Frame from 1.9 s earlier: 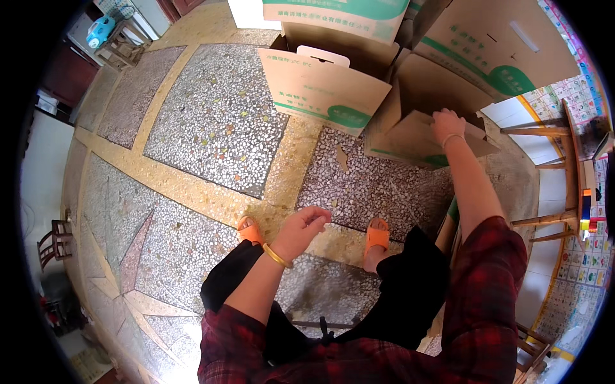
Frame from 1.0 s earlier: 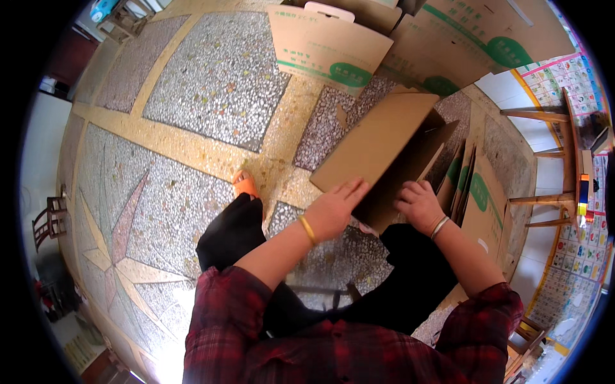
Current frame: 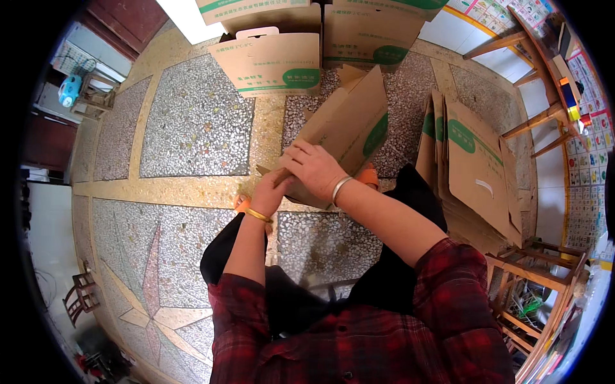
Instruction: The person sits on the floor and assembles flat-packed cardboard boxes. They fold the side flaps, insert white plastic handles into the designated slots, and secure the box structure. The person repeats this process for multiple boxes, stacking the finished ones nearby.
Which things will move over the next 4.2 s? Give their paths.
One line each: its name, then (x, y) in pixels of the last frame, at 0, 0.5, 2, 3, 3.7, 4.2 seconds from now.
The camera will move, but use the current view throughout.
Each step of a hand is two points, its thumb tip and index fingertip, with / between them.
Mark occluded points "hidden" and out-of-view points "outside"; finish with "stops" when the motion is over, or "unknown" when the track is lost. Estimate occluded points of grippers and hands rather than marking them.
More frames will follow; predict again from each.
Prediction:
brown cardboard box with green print: (341, 136) (325, 159) (297, 180) (330, 150) (318, 174) (316, 174)
left hand: (294, 183)/(293, 170) (261, 189)/(260, 171) (258, 245)/(256, 233) (259, 317)/(259, 315) (267, 311)/(256, 306) (273, 308)/(271, 307)
right hand: (298, 172)/(291, 165) (378, 101)/(388, 93) (345, 214)/(348, 203) (367, 198)/(370, 182) (354, 215)/(361, 203) (350, 215)/(359, 203)

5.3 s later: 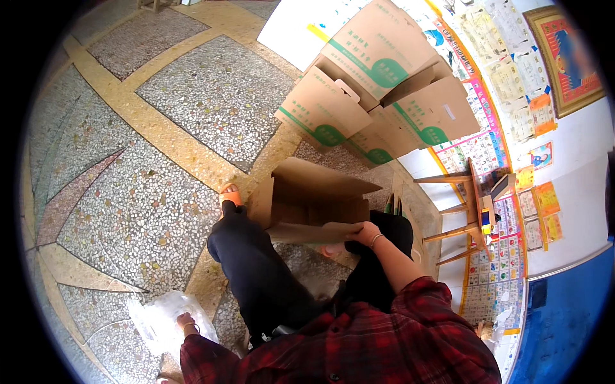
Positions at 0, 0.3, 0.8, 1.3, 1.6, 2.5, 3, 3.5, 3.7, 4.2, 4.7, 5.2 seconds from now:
translucent plastic strip with slotted ends: hidden hidden hidden (344, 210) (386, 230) (343, 221) (272, 250) (274, 250) (275, 250) (272, 252) (267, 253) (280, 266)
yellow rubber band: hidden hidden hidden (347, 237) (384, 251) (157, 279) hidden hidden hidden hidden hidden hidden
left hand: (186, 311)/(184, 314) (167, 312)/(171, 314) (159, 305)/(162, 308) (339, 244)/(344, 243) (378, 257)/(384, 257) (170, 286)/(172, 277) (190, 325)/(175, 323) (165, 327)/(159, 324) (169, 320)/(165, 318) (184, 316)/(182, 315) (181, 319)/(181, 321) (191, 330)/(186, 327)
right hand: (346, 238)/(350, 232) (342, 237)/(344, 231) (342, 235)/(346, 227) (376, 237)/(374, 228) (394, 239)/(381, 233) (343, 216)/(333, 220) (275, 256)/(273, 259) (275, 257)/(275, 259) (275, 258)/(276, 260) (273, 259)/(274, 261) (268, 261)/(266, 264) (284, 273)/(278, 273)

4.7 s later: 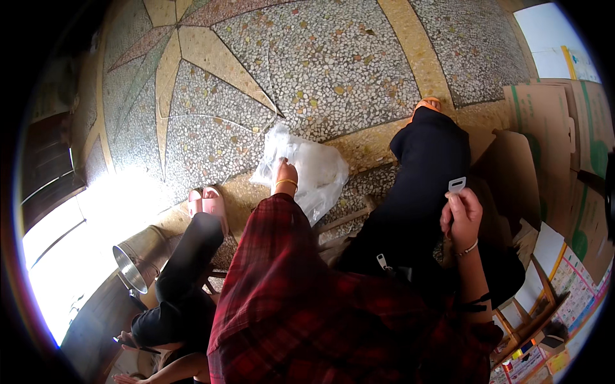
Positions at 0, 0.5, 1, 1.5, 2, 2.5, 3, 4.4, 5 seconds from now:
brown cardboard box with green print: (504, 182) (504, 182) (504, 182) (504, 182) (504, 182) (504, 182) (504, 182) (512, 220) (535, 231)
translucent plastic strip with slotted ends: (456, 189) (452, 209) (491, 238) (501, 258) (518, 264) (501, 278) (489, 266) hidden hidden
white plastic handle: hidden hidden (296, 142) (518, 217) (525, 242) (522, 254) (517, 264) (487, 282) (533, 284)
left hand: (289, 162)/(287, 164) (287, 177)/(285, 171) (313, 146)/(313, 146) (523, 225)/(524, 219) (530, 252)/(524, 251) (518, 268)/(513, 266) (505, 259)/(500, 255) (552, 214)/(555, 203) (569, 234)/(573, 223)
right hand: (451, 196)/(446, 197) (449, 218)/(443, 214) (495, 238)/(491, 229) (505, 258)/(498, 256) (522, 269)/(524, 264) (524, 262)/(525, 254) (531, 277)/(532, 270) (503, 275)/(501, 269) (532, 289)/(535, 279)

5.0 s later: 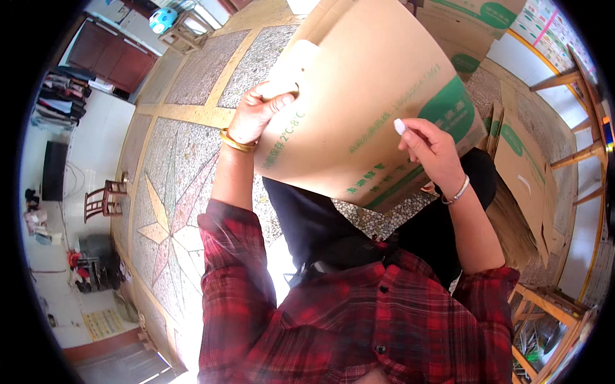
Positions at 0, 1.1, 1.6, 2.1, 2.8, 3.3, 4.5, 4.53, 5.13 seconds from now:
brown cardboard box with green print: (370, 110) (344, 132) (368, 131) (363, 131) (341, 113) (328, 92) (332, 93) (333, 93) (354, 101)
white plastic handle: (404, 132) (361, 193) (431, 137) (429, 117) (443, 86) (409, 139) (346, 124) (348, 125) (371, 113)
left hand: (291, 100)/(294, 90) (316, 68)/(317, 69) (340, 115)/(331, 116) (346, 118)/(341, 121) (275, 89)/(284, 90) (228, 103)/(243, 99) (268, 107)/(281, 112) (269, 105)/(282, 110) (301, 100)/(312, 101)
right hand: (408, 135)/(400, 127) (354, 197)/(354, 167) (415, 122)/(413, 121) (409, 97)/(406, 96) (434, 25)/(413, 20) (381, 96)/(382, 78) (345, 133)/(341, 102) (347, 133)/(343, 103) (377, 118)/(372, 102)

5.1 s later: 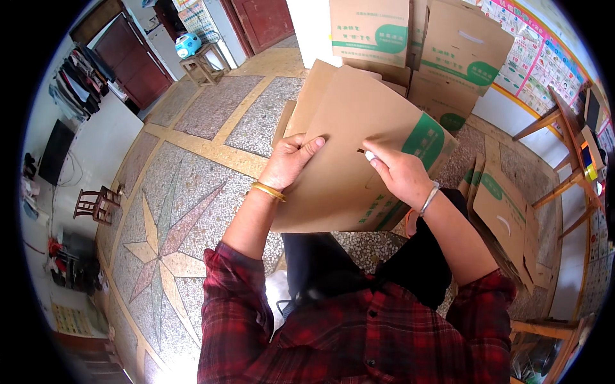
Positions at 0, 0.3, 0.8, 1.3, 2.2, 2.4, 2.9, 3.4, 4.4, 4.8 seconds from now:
brown cardboard box with green print: (357, 149) (357, 148) (359, 152) (354, 164) (364, 183) stops
translucent plastic strip with slotted ends: hidden hidden hidden (337, 204) (389, 193) (376, 188) (386, 195) (392, 194) (391, 193) (390, 188)
white plastic handle: (371, 156) (378, 160) (385, 167) (388, 184) (392, 201) (390, 197) (390, 199) (394, 199) hidden hidden
left hand: (323, 141)/(328, 143) (332, 144)/(338, 146) (359, 163)/(356, 162) (385, 193)/(385, 187) (384, 195)/(388, 195) (378, 188)/(380, 186) (384, 193)/(387, 191) (390, 196)/(393, 192) stops
right hand: (375, 160)/(373, 148) (378, 162)/(384, 162) (388, 173)/(394, 172) (388, 204)/(388, 200) (396, 208)/(397, 206) (395, 203)/(396, 201) (397, 206)/(397, 202) (393, 202)/(394, 195) (390, 209)/(392, 211) (388, 206)/(389, 206)

